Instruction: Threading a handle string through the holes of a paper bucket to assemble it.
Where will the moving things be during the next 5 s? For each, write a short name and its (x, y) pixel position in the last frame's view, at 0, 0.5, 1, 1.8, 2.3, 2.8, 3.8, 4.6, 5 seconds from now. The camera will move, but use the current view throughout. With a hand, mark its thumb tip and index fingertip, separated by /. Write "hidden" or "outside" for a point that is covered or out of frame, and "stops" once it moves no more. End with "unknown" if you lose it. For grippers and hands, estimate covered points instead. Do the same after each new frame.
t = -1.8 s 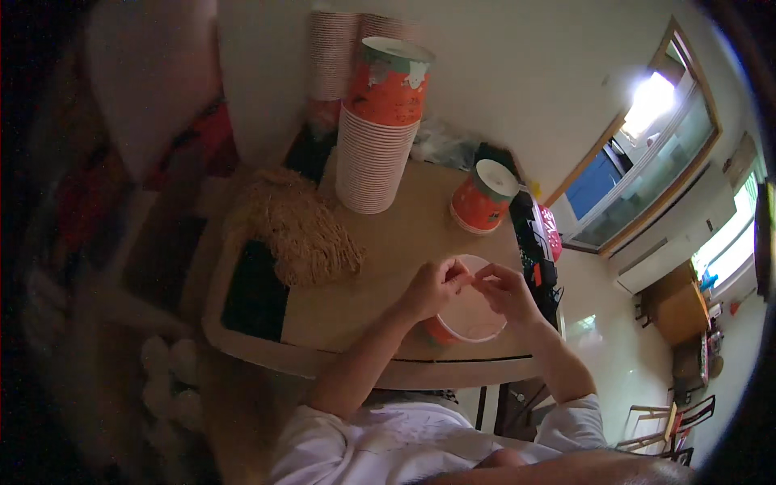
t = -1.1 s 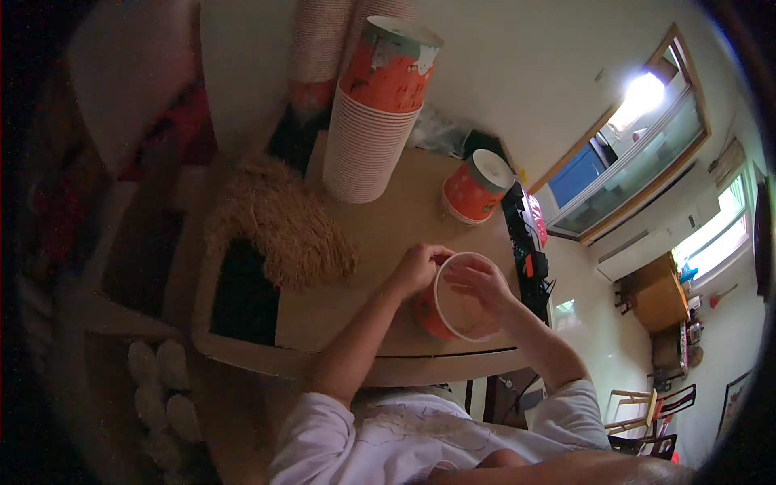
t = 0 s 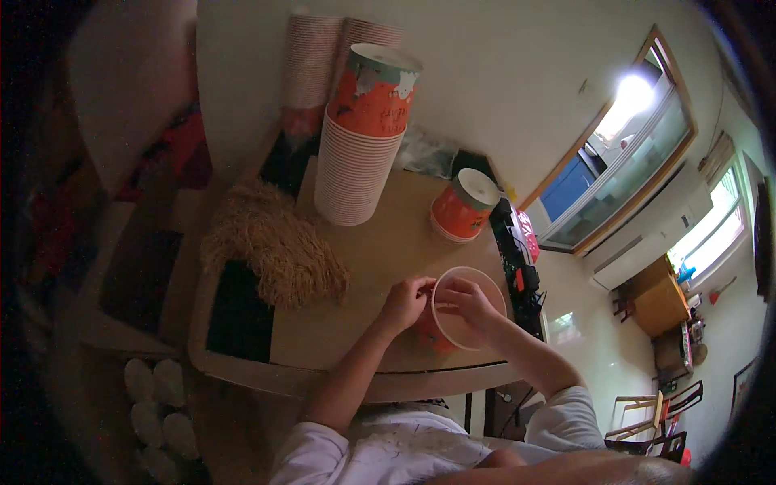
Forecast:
orange Halloween paper bucket: (462, 313) (462, 314) (466, 311) (468, 313) (453, 319) (453, 319) (449, 323) (448, 329) (445, 340)
tan handle string: (434, 298) (438, 290) (455, 325) (437, 281) (448, 292) (449, 281) hidden (456, 282) (457, 291)
left hand: (425, 293)/(434, 283) (427, 291)/(426, 287) (424, 286)/(430, 290) (430, 276)/(430, 279) (433, 258)/(429, 259) (398, 269)/(400, 268) (418, 306)/(418, 308) (453, 308)/(447, 297) (452, 284)/(442, 282)
right hand: (442, 291)/(436, 290) (444, 294)/(442, 290) (414, 344)/(401, 328) (449, 260)/(443, 259) (436, 267)/(437, 272) (447, 268)/(448, 266) (442, 269)/(443, 267) (460, 282)/(460, 279) (459, 289)/(459, 287)

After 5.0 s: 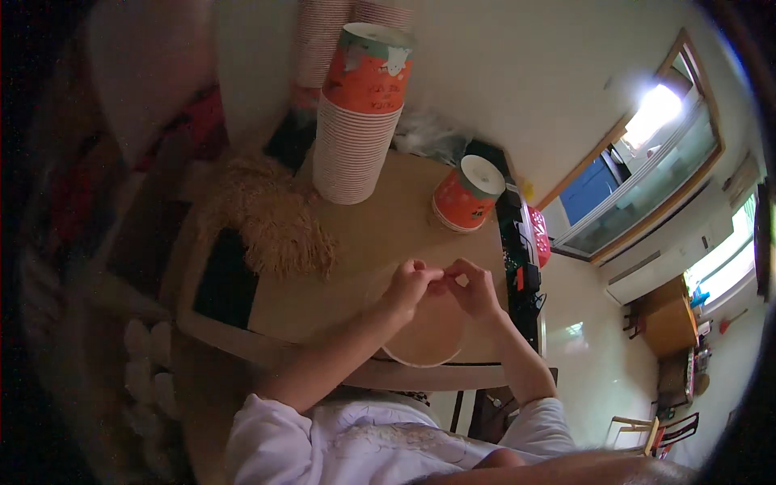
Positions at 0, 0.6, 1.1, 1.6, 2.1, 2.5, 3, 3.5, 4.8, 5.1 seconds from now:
tan handle string: (444, 279) (435, 286) (433, 280) (424, 291) (417, 288) (416, 290) (406, 290) (405, 307) (415, 286) (416, 286)
left hand: (438, 270)/(430, 268) (430, 289)/(425, 282) (425, 272)/(420, 268) (421, 292)/(420, 291) (407, 285)/(408, 279) (403, 294)/(406, 285) (403, 289)/(403, 282) (406, 286)/(405, 277) (413, 281)/(408, 279) (412, 280)/(406, 278)
right hand: (447, 277)/(448, 275) (447, 285)/(446, 282) (444, 282)/(444, 277) (430, 282)/(429, 280) (427, 286)/(427, 285) (427, 285)/(423, 283) (418, 284)/(412, 287) (420, 288)/(416, 292) (426, 273)/(423, 267) (424, 275)/(423, 271)

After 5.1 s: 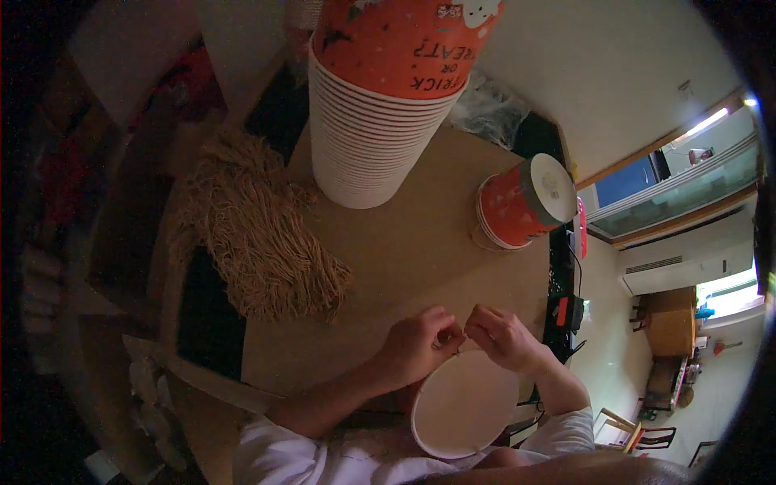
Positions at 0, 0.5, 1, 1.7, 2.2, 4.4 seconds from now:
left hand: (457, 340)/(449, 335) (447, 356)/(450, 346) (452, 349)/(448, 342) (456, 346)/(452, 337) (447, 326)/(451, 332) (449, 336)/(452, 340)

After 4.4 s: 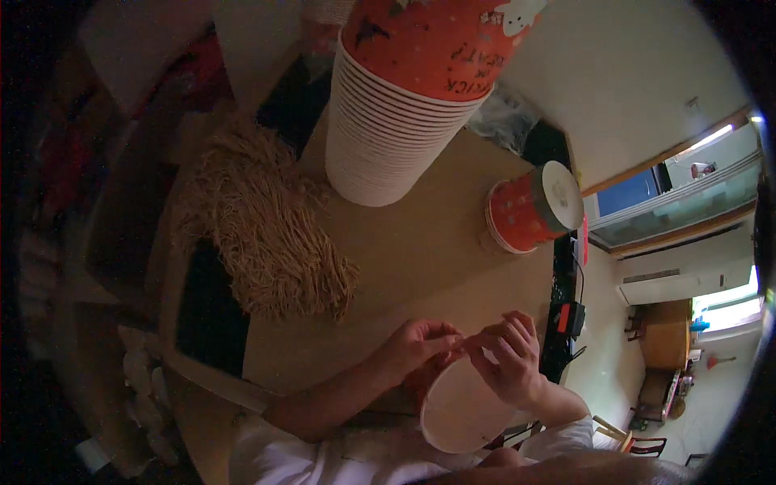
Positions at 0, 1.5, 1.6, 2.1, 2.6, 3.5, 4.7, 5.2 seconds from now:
tan handle string: (462, 347) (461, 349) (461, 348) (462, 347) (453, 342) (451, 351) (441, 379) (436, 384)
left hand: (460, 339)/(462, 344) (456, 345)/(452, 335) (455, 344)/(452, 332) (457, 347)/(454, 333) (444, 337)/(442, 330) (444, 345)/(444, 340) (450, 351)/(449, 323) (445, 346)/(447, 332)
right hand: (474, 352)/(476, 344) (468, 345)/(466, 339) (468, 345)/(467, 339) (467, 342)/(467, 337) (462, 347)/(459, 342) stops

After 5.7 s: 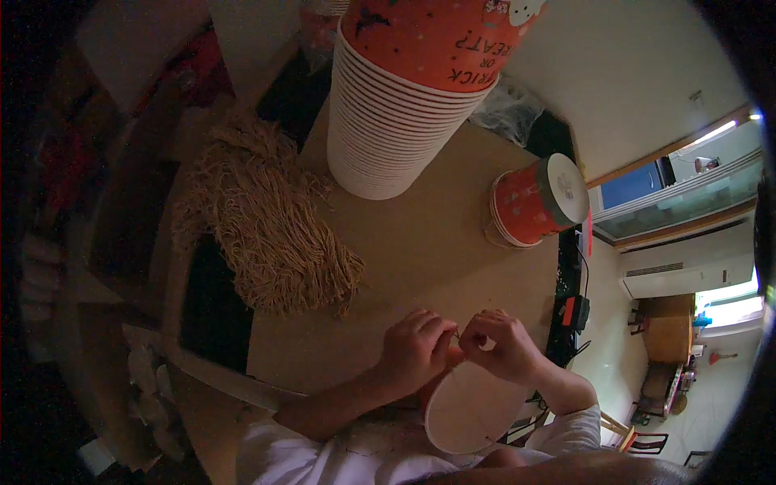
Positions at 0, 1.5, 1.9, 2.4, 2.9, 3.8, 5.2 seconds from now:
orange Halloween paper bucket: (472, 400) (449, 401) (445, 406) (453, 407) (453, 410) (458, 408) (481, 413)
tan handle string: (455, 341) (442, 349) (466, 349) (464, 366) (441, 371) (459, 355) hidden
left hand: (449, 336)/(448, 330) (431, 323)/(427, 320) (453, 350)/(457, 339) (456, 354)/(453, 346) (450, 355)/(447, 349) (451, 341)/(450, 339) (463, 403)/(477, 401)
right hand: (466, 348)/(471, 343) (474, 345)/(470, 346) (477, 344)/(476, 341) (469, 360)/(469, 350) (466, 361)/(463, 356) (478, 364)/(478, 357) (508, 393)/(508, 386)

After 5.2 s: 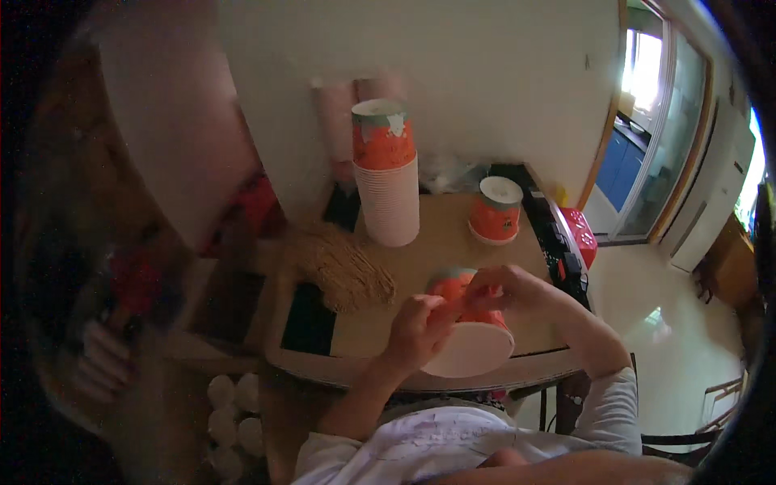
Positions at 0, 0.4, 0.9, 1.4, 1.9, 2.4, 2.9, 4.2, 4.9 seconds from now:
orange Halloween paper bucket: (468, 327) (466, 329) (459, 325) (459, 322) (456, 304) (518, 201) (500, 172) (485, 195) (485, 192)
left hand: (449, 323)/(448, 305) (456, 328)/(460, 316) (461, 358)/(468, 344) (464, 358)/(475, 337) (474, 357)/(485, 334) (464, 304)/(466, 285) (475, 258)/(470, 255) (479, 252)/(479, 246) (480, 257)/(483, 246)
right hand: (479, 300)/(477, 296) (475, 318)/(473, 310) (485, 298)/(484, 294) (490, 305)/(477, 280) (501, 291)/(496, 276) (552, 216)/(547, 205) (532, 180)/(524, 168) (508, 199)/(500, 192) (515, 192)/(508, 184)

